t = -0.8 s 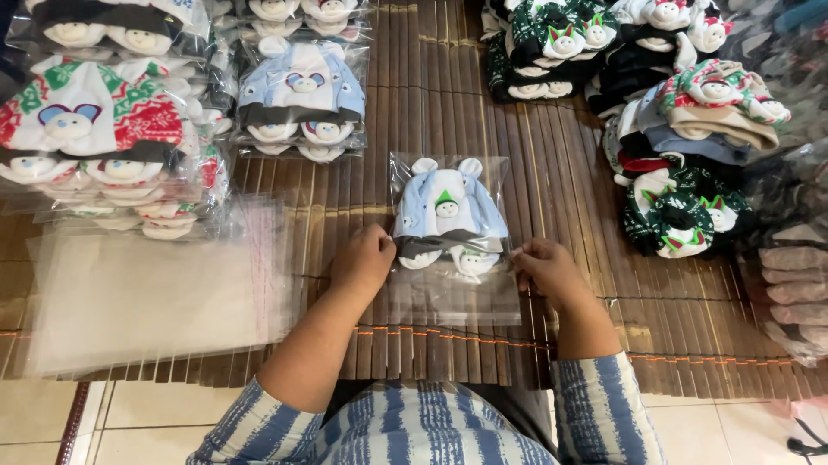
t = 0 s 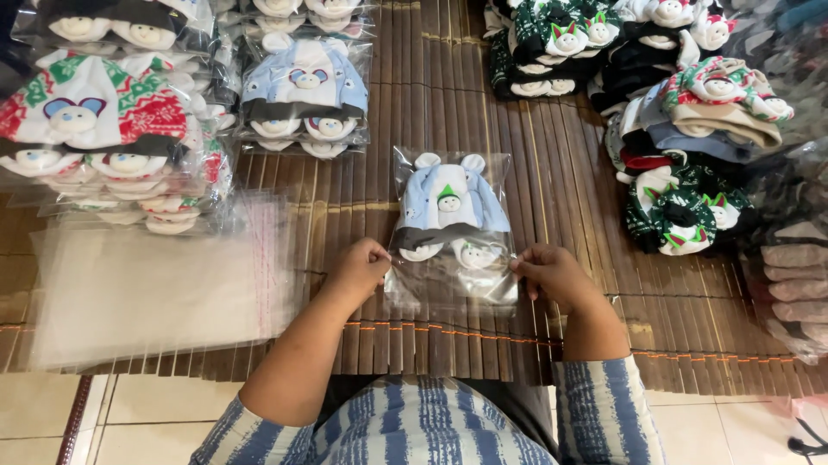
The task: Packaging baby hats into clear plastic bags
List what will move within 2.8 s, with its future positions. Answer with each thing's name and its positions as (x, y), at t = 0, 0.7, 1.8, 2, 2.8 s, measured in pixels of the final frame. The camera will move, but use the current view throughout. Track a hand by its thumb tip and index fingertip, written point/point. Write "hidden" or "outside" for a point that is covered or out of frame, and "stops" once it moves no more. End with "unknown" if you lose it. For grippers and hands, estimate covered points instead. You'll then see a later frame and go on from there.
left hand: (386, 265)/(385, 262) (391, 260)/(391, 256) (388, 239)/(387, 230) (385, 247)/(372, 216) (383, 269)/(386, 229)
right hand: (520, 267)/(520, 267) (510, 266)/(512, 261) (521, 248)/(520, 241) (518, 248)/(519, 241) (510, 260)/(512, 257)

